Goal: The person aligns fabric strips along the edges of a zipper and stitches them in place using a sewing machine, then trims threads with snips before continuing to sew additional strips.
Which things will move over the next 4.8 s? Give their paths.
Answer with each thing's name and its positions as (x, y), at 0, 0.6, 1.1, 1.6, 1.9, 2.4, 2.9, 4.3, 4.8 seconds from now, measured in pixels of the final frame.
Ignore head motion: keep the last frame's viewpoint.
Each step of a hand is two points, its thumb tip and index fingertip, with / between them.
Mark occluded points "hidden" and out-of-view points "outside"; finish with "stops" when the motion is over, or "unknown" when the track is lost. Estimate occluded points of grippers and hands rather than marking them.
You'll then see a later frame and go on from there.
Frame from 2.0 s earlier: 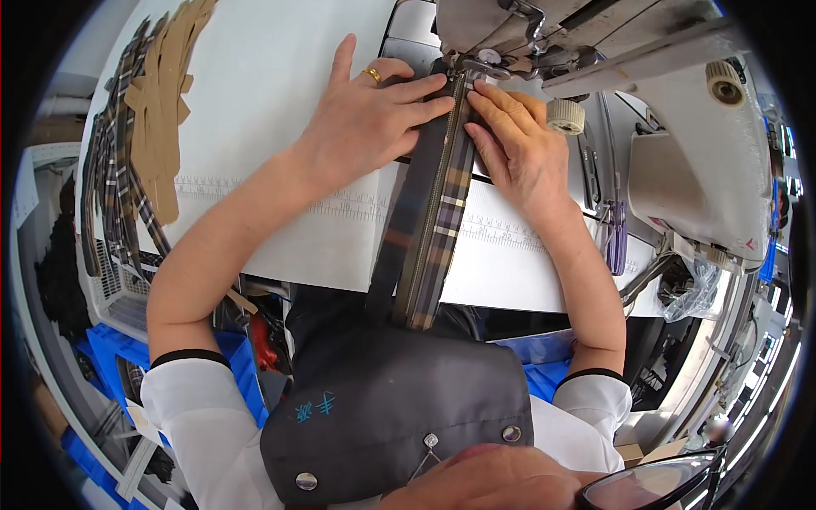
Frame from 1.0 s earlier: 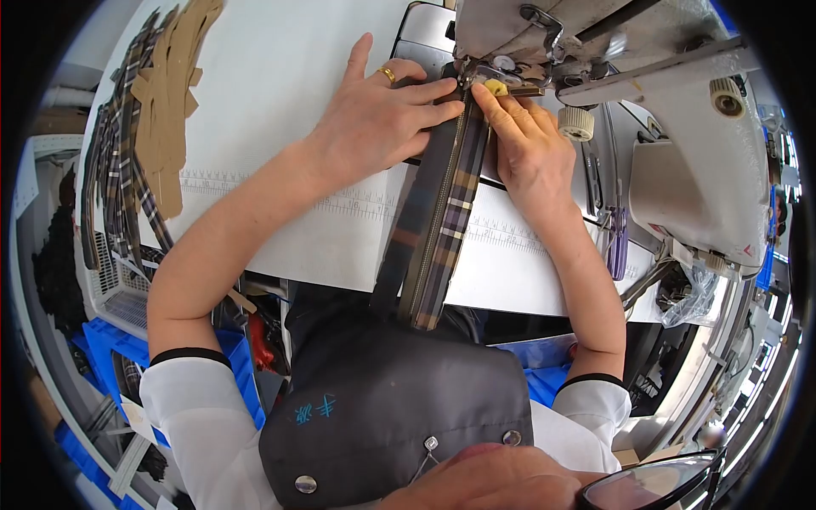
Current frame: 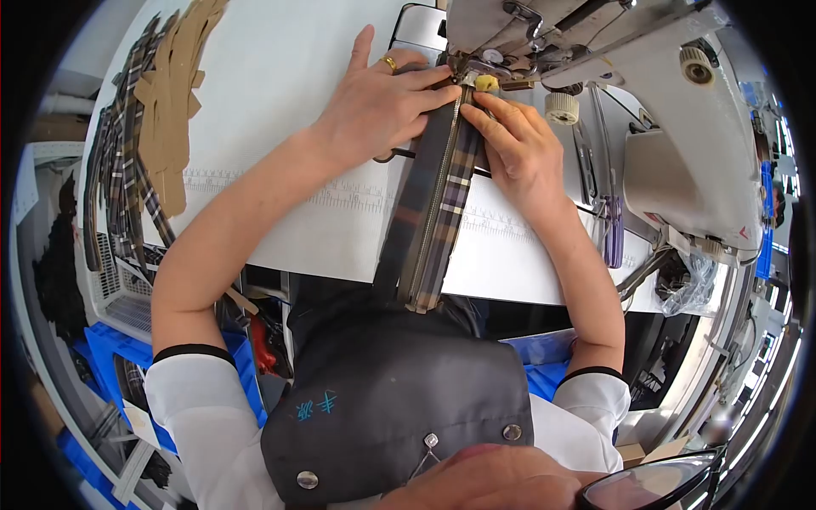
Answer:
zipper with plaid fabric strip: (450, 198) (450, 196) (462, 205) (453, 203) (491, 217) (467, 196) (466, 192) (456, 203) (452, 210)
dark fabric strip: (421, 189) (422, 194) (422, 193) (420, 196) (420, 196) (424, 191) (426, 189) (425, 197) (425, 207)
tan fabric strip: (416, 309) (423, 309) (419, 291) (414, 268) (410, 252) (431, 235) (410, 306) (410, 299) (408, 311)
left hand: (409, 112)/(452, 92) (391, 261)/(418, 247) (394, 269)/(406, 259) (382, 264)/(399, 254) (379, 261)/(393, 253) (378, 273)/(411, 264) (388, 275)/(417, 265) (391, 269)/(408, 269) (399, 282)/(421, 271)
right hand: (491, 133)/(468, 106) (439, 294)/(428, 278) (445, 307)/(440, 285) (448, 294)/(443, 275) (501, 296)/(497, 282) (433, 295)/(422, 279) (432, 295)/(425, 282) (436, 312)/(429, 302) (455, 296)/(448, 283)

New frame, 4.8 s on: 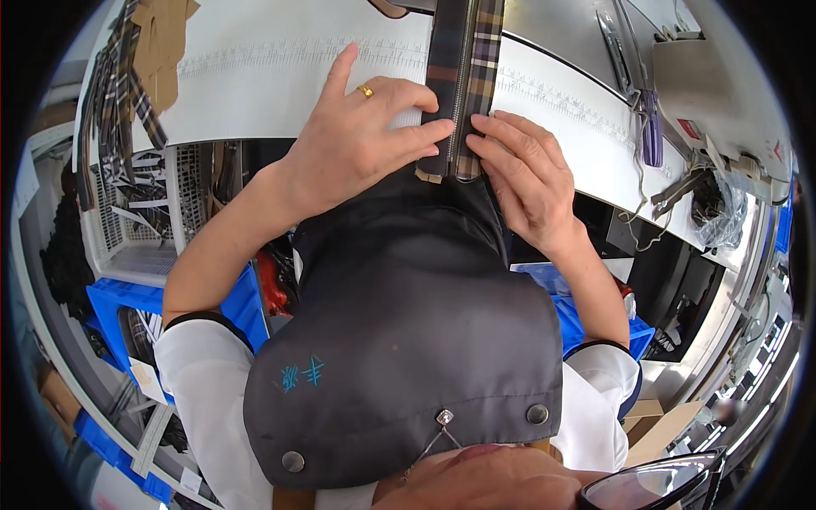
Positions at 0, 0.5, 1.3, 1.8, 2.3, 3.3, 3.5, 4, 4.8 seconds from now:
zipper with plaid fabric strip: (478, 57) (478, 61) (479, 56) (479, 57) (484, 54) (510, 67) (499, 58) (502, 55) (493, 64)
dark fabric strip: (446, 54) (444, 57) (446, 53) (445, 52) (452, 45) (479, 60) (471, 51) (469, 48) (462, 56)
tan fabric strip: (430, 176) (428, 176) (427, 177) (428, 177) (432, 179) (438, 184) (409, 147) (412, 147) (417, 149)
left hand: (417, 147)/(445, 126) (420, 150)/(442, 128) (413, 163)/(428, 144) (414, 158)/(415, 156) (423, 176)/(421, 153) outside outside outside outside
right hand: (486, 165)/(479, 139) (462, 174)/(452, 143) (462, 181)/(446, 143) (465, 177)/(445, 143) (457, 177)/(446, 143) (458, 174)/(443, 154) (459, 176)/(442, 152) (462, 176)/(442, 153) (462, 173)/(447, 147)

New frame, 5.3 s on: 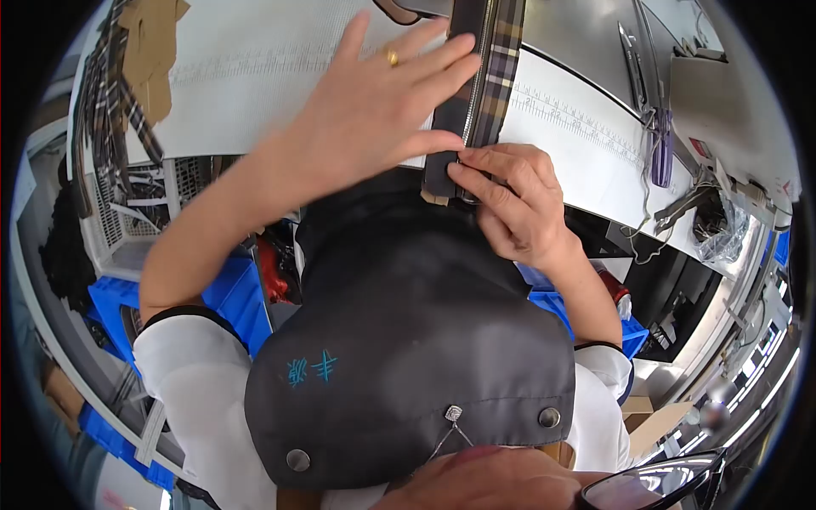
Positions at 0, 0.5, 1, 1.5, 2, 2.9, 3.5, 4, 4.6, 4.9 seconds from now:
zipper with plaid fabric strip: (496, 70) (493, 73) (494, 73) (495, 65) (495, 65) (482, 68) (427, 13) (413, 79) (403, 110) (402, 115)
dark fabric strip: (462, 74) (461, 65) (462, 62) (460, 56) (460, 56) (446, 59) (388, 18) (375, 76) (361, 125) (362, 125)
tan fabric strip: (435, 198) (434, 200) (435, 200) (434, 198) (434, 198) hidden hidden hidden (448, 30) (451, 30)
left hand: (442, 130)/(475, 59) (429, 168)/(461, 115) (429, 162)/(459, 119) (417, 88)/(437, 64) outside outside outside outside (407, 27)/(419, 13) (414, 22)/(435, 1)
right hand: (485, 200)/(460, 169) (479, 200)/(458, 171) outside outside unknown

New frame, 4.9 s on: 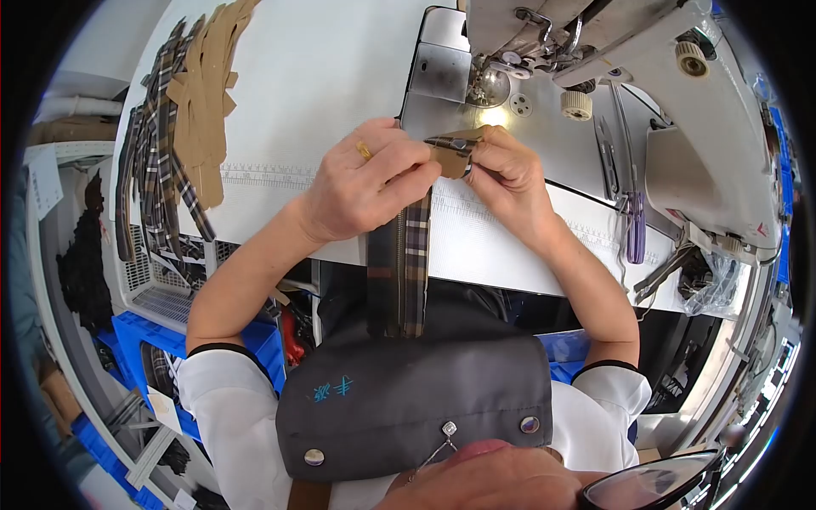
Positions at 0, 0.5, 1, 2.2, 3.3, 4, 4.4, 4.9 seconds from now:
zipper with plaid fabric strip: (412, 229) (354, 214) (341, 181) (464, 222) (502, 250) (501, 217) (496, 212) (489, 204)
dark fabric strip: (381, 240) (285, 254) (336, 169) (424, 220) (400, 180) (410, 187) (409, 191) (404, 194)
tan fabric strip: (449, 161) (411, 141) (372, 122) hidden (469, 250) (435, 271) (436, 266) (432, 265)
metal thread snips: (606, 156) (606, 156) (606, 156) (606, 156) hidden (478, 258) (475, 259) (470, 260)
left hand: (419, 168)/(433, 156) (397, 159)/(420, 139) (346, 152)/(346, 148) (450, 191)/(445, 132) (451, 191)/(461, 175) (459, 189)/(459, 182) (451, 195)/(451, 182) (449, 204)/(448, 184)
right hand: (462, 169)/(454, 160) (444, 163)/(468, 173) (497, 132)/(510, 154) (476, 194)/(456, 173) (584, 161)/(599, 145) (501, 220)/(433, 243) (497, 214)/(447, 241) (484, 207)/(442, 239)

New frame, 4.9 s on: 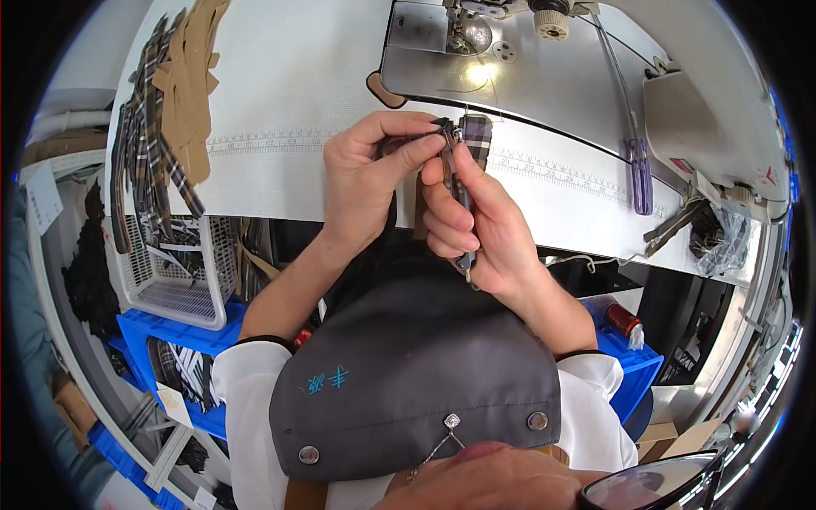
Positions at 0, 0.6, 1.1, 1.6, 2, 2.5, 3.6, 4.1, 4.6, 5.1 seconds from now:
zipper with plaid fabric strip: (476, 143) (471, 141) (473, 138) (473, 136) (472, 129) (456, 202) (466, 152) stops
dark fabric strip: (389, 147) (384, 143) (384, 142) (382, 141) (382, 173) (375, 178) (348, 160) (382, 170) (395, 164) (393, 164)
tan fabric strip: (420, 210) (416, 214) (418, 208) (417, 202) (417, 196) (425, 180) (430, 147) stops
metal thread snips: (458, 198) (453, 192) (455, 186) (456, 182) (454, 173) (472, 164) (592, 96) stops
left hand: (432, 144)/(429, 124) (424, 136)/(423, 120) (425, 133)/(424, 118) (424, 132)/(426, 116) (417, 112)/(421, 101) (414, 98)/(420, 90) (423, 91)/(433, 89) (421, 88)/(436, 95) (419, 90)/(433, 101) (419, 90)/(432, 105)
right hand: (469, 144)/(425, 177) (463, 144)/(409, 174) (464, 136)/(420, 173) (464, 131)/(415, 162) (463, 121)/(416, 151) (486, 105)/(438, 123) (444, 92)/(438, 99) (445, 90)/(437, 87) (474, 73)/(461, 74) (468, 77)/(468, 74)

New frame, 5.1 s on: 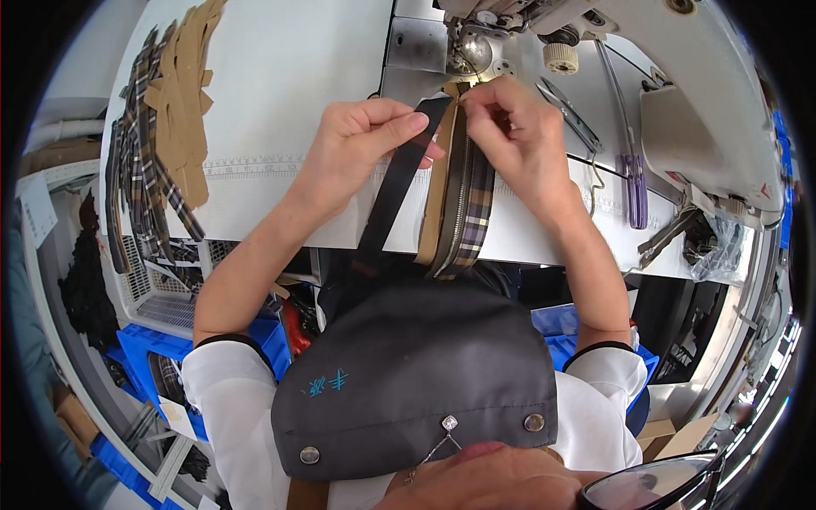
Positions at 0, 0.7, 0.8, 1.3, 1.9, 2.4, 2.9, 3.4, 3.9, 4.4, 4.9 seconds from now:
zipper with plaid fabric strip: (472, 185) (472, 185) (472, 185) (550, 191) (548, 181) (548, 181) (548, 181) (548, 181) (548, 181) (548, 181) (563, 195)
dark fabric strip: (394, 189) (249, 115) stops
tan fabric strip: (436, 182) (435, 175) (435, 170) (429, 173) (422, 176) (420, 182) (433, 183) (423, 171) (437, 159) (439, 155) (447, 163)
left hand: (422, 119)/(434, 132) (428, 167)/(455, 124) (425, 179)/(452, 132) (414, 167)/(442, 128) (418, 165)/(436, 128) (431, 152)/(441, 113) (448, 128)/(449, 125) (430, 125)/(435, 94) (451, 102)/(453, 69) (449, 100)/(457, 68) (571, 206)/(579, 204)
right hand: (470, 104)/(470, 99) (520, 124)/(518, 95) (545, 118)/(542, 89) (565, 163)/(555, 133) (509, 98)/(498, 73) (459, 102)/(458, 90) (515, 87)/(533, 90) (491, 67)/(495, 54) (518, 51)/(524, 55) (624, 105)/(605, 79) (599, 186)/(590, 152)

